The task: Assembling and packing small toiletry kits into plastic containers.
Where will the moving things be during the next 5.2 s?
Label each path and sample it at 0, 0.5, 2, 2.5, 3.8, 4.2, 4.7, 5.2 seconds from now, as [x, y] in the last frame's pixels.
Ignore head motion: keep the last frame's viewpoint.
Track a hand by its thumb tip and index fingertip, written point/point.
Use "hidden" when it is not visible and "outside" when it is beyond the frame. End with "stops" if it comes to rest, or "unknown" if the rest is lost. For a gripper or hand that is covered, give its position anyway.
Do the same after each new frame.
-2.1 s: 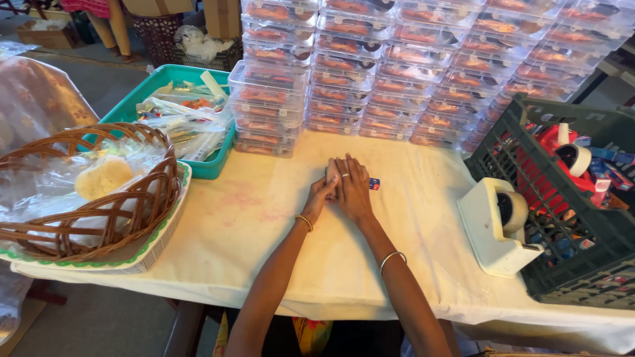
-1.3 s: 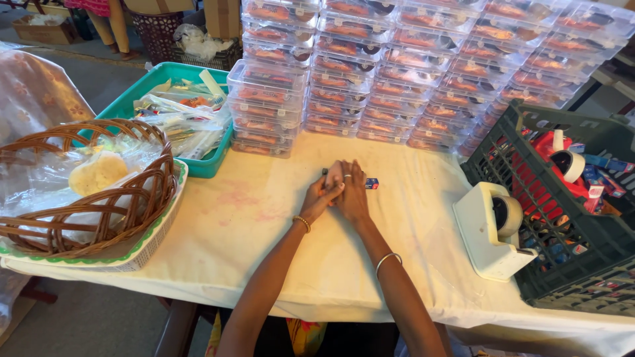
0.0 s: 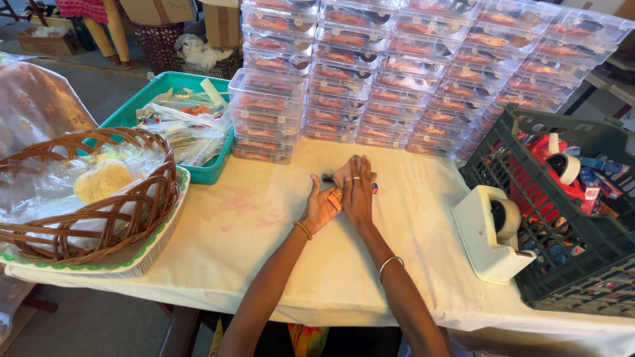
orange sachet: [333, 198] [330, 196] [315, 172] hidden [317, 179] [320, 189] [319, 173] [318, 174]
folded brown cloth: [344, 176] [344, 174] [308, 184] [329, 183] [334, 182] [332, 182] [312, 185] [320, 186]
left hand: [311, 175]/[349, 182] [304, 173]/[341, 179] [277, 176]/[314, 171] [328, 179]/[340, 190] [322, 186]/[304, 171] [309, 177]/[318, 173] [290, 175]/[324, 171] [296, 184]/[320, 189]
right hand: [349, 177]/[354, 157] [343, 176]/[343, 160] [308, 204]/[302, 183] [327, 189]/[331, 173] [333, 187]/[340, 184] [332, 184]/[335, 172] [314, 200]/[311, 177] [320, 195]/[319, 175]

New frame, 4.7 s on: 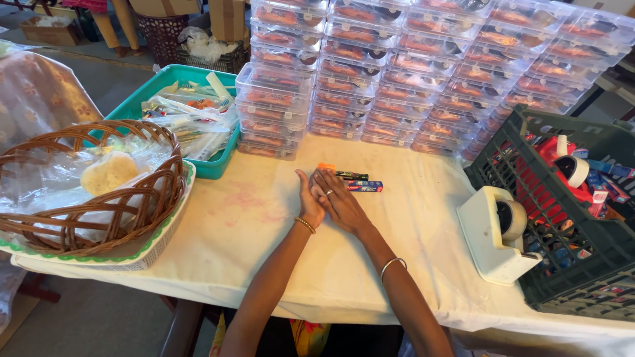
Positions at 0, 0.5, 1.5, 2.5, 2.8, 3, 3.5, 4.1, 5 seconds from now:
orange sachet: [324, 171] [324, 172] [324, 174] [343, 188] [314, 184] [290, 194] stops
red and blue toothpaste box: [363, 185] [363, 185] [363, 185] [357, 186] [356, 186] [353, 187] [330, 178] [327, 180] [338, 188]
folded brown cloth: [317, 182] [326, 184] [323, 183] [356, 176] [365, 181] [365, 184] [348, 184] [336, 187] [349, 187]
left hand: [295, 172]/[330, 169] [301, 181]/[325, 186] [286, 171]/[321, 171] [341, 191]/[344, 181] [314, 185]/[310, 165] [320, 185]/[319, 168] [320, 176]/[314, 166] [321, 177]/[319, 168] [331, 181]/[328, 185]
right hand: [319, 198]/[317, 175] [325, 193]/[325, 172] [319, 201]/[311, 183] [362, 173]/[363, 174] [364, 183]/[372, 176] [359, 196]/[372, 186] [340, 183]/[351, 174] [329, 196]/[339, 176] [350, 192]/[350, 176]

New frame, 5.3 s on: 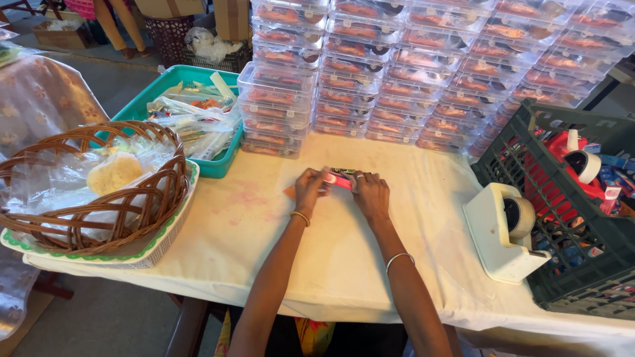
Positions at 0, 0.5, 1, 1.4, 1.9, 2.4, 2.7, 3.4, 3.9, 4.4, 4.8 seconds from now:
red and blue toothpaste box: [337, 180] [335, 182] [338, 178] [340, 179] [338, 163] [319, 166] [335, 154] [341, 189] [328, 193] [353, 187] [349, 171]
folded brown cloth: [354, 181] [345, 184] [350, 187] [358, 177] [356, 171] [348, 171] [328, 167] [347, 185] [344, 183] [365, 173] [359, 177]
left hand: [327, 169]/[324, 176] [330, 174]/[331, 173] [321, 169]/[324, 164] [327, 173]/[330, 171] [342, 182]/[340, 173] [318, 169]/[318, 166] [313, 174]/[323, 177] [344, 189]/[337, 190] [327, 175]/[332, 188] [345, 195]/[349, 179] [339, 188]/[342, 166]
right hand: [356, 187]/[357, 172] [336, 193]/[347, 178] [356, 169]/[359, 170] [350, 176]/[366, 168] [351, 170]/[347, 175] [356, 172]/[362, 165] [326, 194]/[323, 177] [347, 182]/[353, 190] [342, 183]/[351, 174] [381, 164]/[369, 182] [370, 168]/[349, 177]

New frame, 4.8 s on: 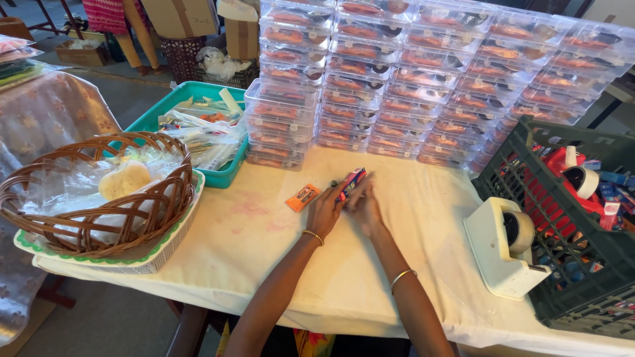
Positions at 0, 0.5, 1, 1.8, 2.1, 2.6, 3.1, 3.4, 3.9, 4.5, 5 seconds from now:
red and blue toothpaste box: [350, 184] [372, 197] [365, 183] [345, 176] [320, 180] [310, 185] stops
small dark bottle with green label: [335, 184] [335, 184] [335, 184] [335, 184] [335, 184] [345, 177] [348, 181] [340, 187] [327, 176] [332, 193] [332, 210]
folded brown cloth: [362, 191] [392, 188] [369, 185] [385, 183] [357, 191] [353, 187] [362, 184] [351, 186] [351, 195] [383, 185] [347, 201]
left hand: [342, 202]/[345, 180] [365, 212]/[360, 199] [360, 206]/[356, 221] [338, 193]/[326, 193] [314, 190]/[301, 170] [334, 194]/[331, 170] [332, 189]/[333, 176] [333, 196]/[331, 187] [341, 187]/[323, 169] [329, 188]/[337, 197] [340, 193]/[343, 210]
right hand: [373, 183]/[353, 192] [395, 180]/[383, 179] [361, 185]/[351, 191] [376, 183]/[392, 166] [357, 196]/[365, 182] [357, 193]/[362, 180] [365, 185]/[366, 182] [356, 190]/[362, 179] [356, 185]/[350, 189] [395, 180]/[390, 177] [353, 189]/[351, 190]

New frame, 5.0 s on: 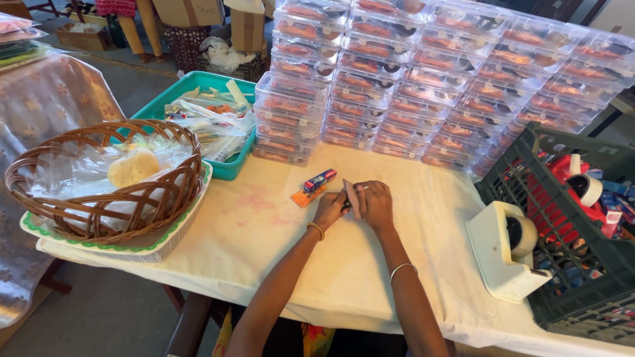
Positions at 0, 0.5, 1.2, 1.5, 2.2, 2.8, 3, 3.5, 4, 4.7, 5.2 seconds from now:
small dark bottle with green label: [345, 204] [347, 202] [350, 198] [334, 187] [338, 189] [342, 191] [342, 194] [338, 193] [334, 192] [344, 201] [344, 184]
left hand: [345, 190]/[348, 207] [335, 191]/[341, 187] [350, 197]/[336, 207] [324, 180]/[324, 179] [345, 191]/[338, 203] [340, 197]/[345, 185] [342, 199]/[349, 187] [338, 191]/[335, 192] [327, 183]/[325, 188] [334, 192]/[335, 211] [330, 184]/[328, 173]
right hand: [360, 186]/[357, 187] [338, 201]/[343, 191] [340, 214]/[355, 196] [351, 201]/[358, 191] [361, 202]/[359, 191] [356, 203]/[359, 189] [349, 203]/[354, 192] [358, 200]/[356, 192] [344, 201]/[352, 187] [356, 191]/[370, 187] [372, 185]/[369, 190]

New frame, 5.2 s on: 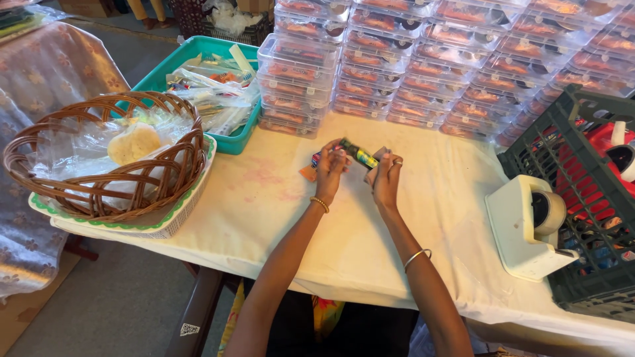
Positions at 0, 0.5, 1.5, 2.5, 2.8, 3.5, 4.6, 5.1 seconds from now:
small dark bottle with green label: [358, 154] [340, 151] [369, 169] [319, 149] [335, 142] [336, 146] [317, 148] [317, 148]
folded brown cloth: [378, 167] [378, 160] [384, 169] [419, 166] [430, 172] stops
clear plastic container: hidden hidden hidden hidden hidden hidden [368, 153] [371, 174]
left hand: [344, 154]/[341, 142] [339, 157]/[341, 156] [365, 175]/[367, 161] [314, 159]/[307, 152] [339, 155]/[338, 138] [343, 166]/[345, 156] [341, 150]/[341, 140] [357, 167]/[354, 157]
right hand: [389, 154]/[384, 160] [373, 157]/[382, 151] [381, 159]/[384, 162] [411, 158]/[430, 151] [407, 159]/[422, 153] [460, 192]/[477, 172] [394, 142]/[390, 136] [394, 156]/[399, 150]

